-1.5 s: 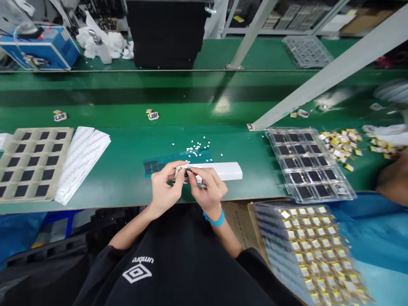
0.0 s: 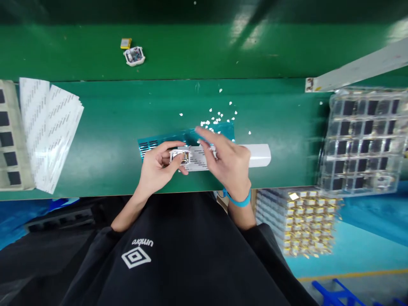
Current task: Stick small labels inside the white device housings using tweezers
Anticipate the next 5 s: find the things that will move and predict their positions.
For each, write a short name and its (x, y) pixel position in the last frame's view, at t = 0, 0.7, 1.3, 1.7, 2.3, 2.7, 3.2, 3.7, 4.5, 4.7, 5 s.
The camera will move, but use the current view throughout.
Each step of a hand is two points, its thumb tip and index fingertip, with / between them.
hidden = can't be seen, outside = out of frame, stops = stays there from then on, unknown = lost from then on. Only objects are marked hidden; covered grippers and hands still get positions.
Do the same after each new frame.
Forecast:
white device housing with yellow battery: (180, 156) (186, 165) (193, 171) (214, 175) (209, 167) (210, 167) (210, 168) (211, 169) (211, 172) stops
metal tweezers: (212, 150) (202, 177) hidden hidden (262, 166) (254, 161) (261, 163) (259, 168) (259, 175) (259, 175) (258, 179)
left hand: (187, 154)/(186, 147) (192, 164)/(185, 161) (199, 169)/(189, 168) (218, 174)/(222, 175) (207, 167)/(212, 166) (208, 167)/(212, 168) (208, 167)/(213, 167) (218, 175)/(221, 162) (208, 185)/(224, 163) (209, 185)/(224, 162) (213, 184)/(223, 161)
right hand: (204, 140)/(192, 127) (201, 164)/(186, 157) (195, 165)/(195, 166) (252, 163)/(232, 178) (257, 158)/(245, 161) (251, 155)/(240, 160) (263, 161)/(250, 160) (261, 159)/(238, 167) (260, 172)/(237, 174) (259, 170)/(235, 173) (256, 173)/(233, 173)

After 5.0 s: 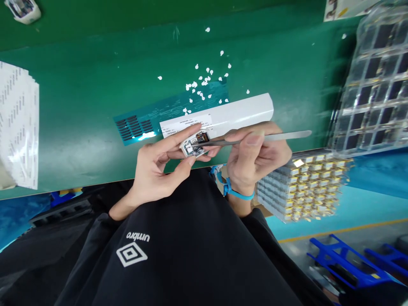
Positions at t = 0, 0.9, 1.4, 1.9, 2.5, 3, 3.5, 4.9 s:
white device housing with yellow battery: (195, 144) (143, 146) (153, 138) (67, 152) (137, 121) (141, 127) (144, 122) (114, 97)
metal tweezers: (252, 139) (168, 128) (178, 127) (193, 127) (173, 154) (178, 166) (179, 164) (251, 137)
small black adhesive strip: hidden hidden (146, 128) (153, 91) (147, 132) (145, 141) hidden hidden
left hand: (199, 156)/(208, 126) (136, 146)/(143, 143) (146, 140)/(152, 139) (71, 151)/(98, 148) (138, 122)/(128, 132) (142, 130)/(128, 138) (145, 124)/(133, 125) (119, 94)/(91, 90)
right hand: (249, 132)/(222, 138) (160, 132)/(148, 127) (164, 132)/(145, 133) (183, 132)/(166, 120) (181, 151)/(163, 156) (177, 162)/(160, 168) (178, 157)/(160, 162) (243, 136)/(244, 124)

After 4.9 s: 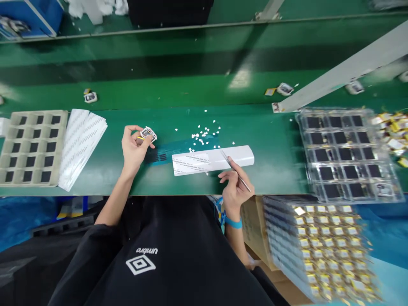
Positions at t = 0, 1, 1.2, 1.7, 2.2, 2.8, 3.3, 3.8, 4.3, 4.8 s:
white device housing with yellow battery: (148, 135) (144, 93) stops
white device housing with yellow battery: (285, 88) (285, 88) (285, 88) (285, 88) (285, 88) (285, 88) (285, 88) (285, 88) (258, 86) (251, 84)
metal tweezers: (236, 171) (236, 176) (233, 172) (237, 173) (228, 182) (219, 191) (212, 178) hidden hidden hidden
left hand: (154, 134)/(139, 130) (143, 102)/(140, 100) (139, 103)/(135, 101) (143, 106)/(139, 101) (144, 107)/(148, 112) (119, 120)/(126, 128) (122, 120)/(125, 119) (175, 150)/(177, 146) (182, 144)/(185, 139) (180, 178)/(186, 169)

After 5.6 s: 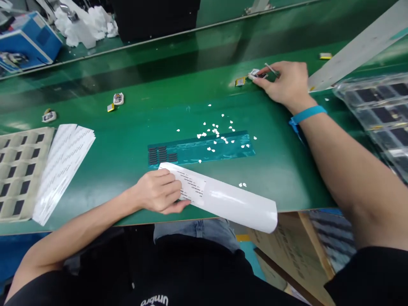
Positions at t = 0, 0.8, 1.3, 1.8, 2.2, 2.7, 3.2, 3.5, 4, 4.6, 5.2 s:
white device housing with yellow battery: (254, 75) (255, 76) (255, 64) (185, 153) (178, 165) (180, 168) (181, 171) (182, 172) (180, 175) (178, 177) (178, 178)
metal tweezers: (271, 69) (271, 71) (272, 64) (216, 171) (208, 184) (204, 185) (201, 188) (202, 186) (196, 188) (208, 181) (209, 186)
long white label sheet: (217, 197) (193, 173) (199, 170) (202, 167) stops
left hand: (192, 201)/(175, 197) (176, 177)/(180, 160) (184, 172)/(188, 146) (172, 160)/(180, 138) (173, 160)/(183, 158) (177, 167)/(187, 160) (176, 171)/(187, 161) (177, 173)/(189, 162) (175, 171)/(188, 164) (178, 171)/(186, 169) (179, 173)/(188, 172)
right hand: (253, 81)/(257, 76) (251, 83)/(255, 79) (247, 75)/(249, 66) (188, 163)/(170, 156) (187, 171)/(169, 167) (188, 170)/(172, 161) (186, 168)/(180, 168) (188, 170)/(182, 172) (192, 167)/(182, 169) (189, 165)/(185, 170) (188, 171)/(179, 169)

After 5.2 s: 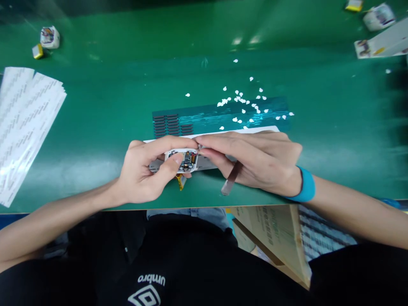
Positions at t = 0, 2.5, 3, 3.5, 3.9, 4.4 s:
white device housing with yellow battery: (182, 160) (183, 156) (183, 161) (184, 163) (185, 168) (188, 166)
metal tweezers: (232, 177) (228, 171) (214, 185) (233, 183) (235, 156) (314, 95)
left hand: (191, 156)/(203, 154) (185, 153)/(200, 138) (190, 159)/(187, 159) (187, 162)/(188, 168) (198, 169)/(204, 164) (188, 166)/(205, 165)
right hand: (200, 153)/(191, 149) (214, 144)/(204, 140) (204, 161)/(189, 152) (202, 157)/(185, 149) (190, 169)/(196, 164) (335, 77)/(228, 114)

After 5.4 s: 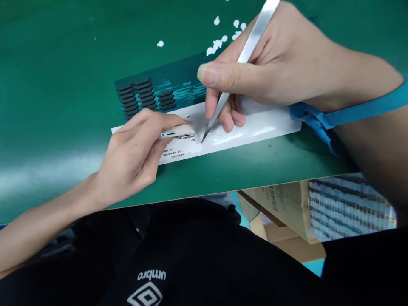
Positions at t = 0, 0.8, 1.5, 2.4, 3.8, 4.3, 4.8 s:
white device housing with yellow battery: (177, 133) (179, 133) (179, 133) (178, 134) (174, 129) (173, 130) (167, 135)
metal tweezers: (241, 66) (230, 92) (240, 69) (245, 64) hidden hidden hidden
left hand: (170, 135)/(187, 129) (166, 136)/(190, 130) (170, 137)/(192, 131) (171, 137)/(191, 130) (180, 155)/(187, 108) (183, 153)/(186, 111) (183, 138)/(177, 128)
right hand: (186, 81)/(209, 117) (196, 63)/(207, 115) (185, 89)/(204, 128) (209, 115)/(209, 125) unknown

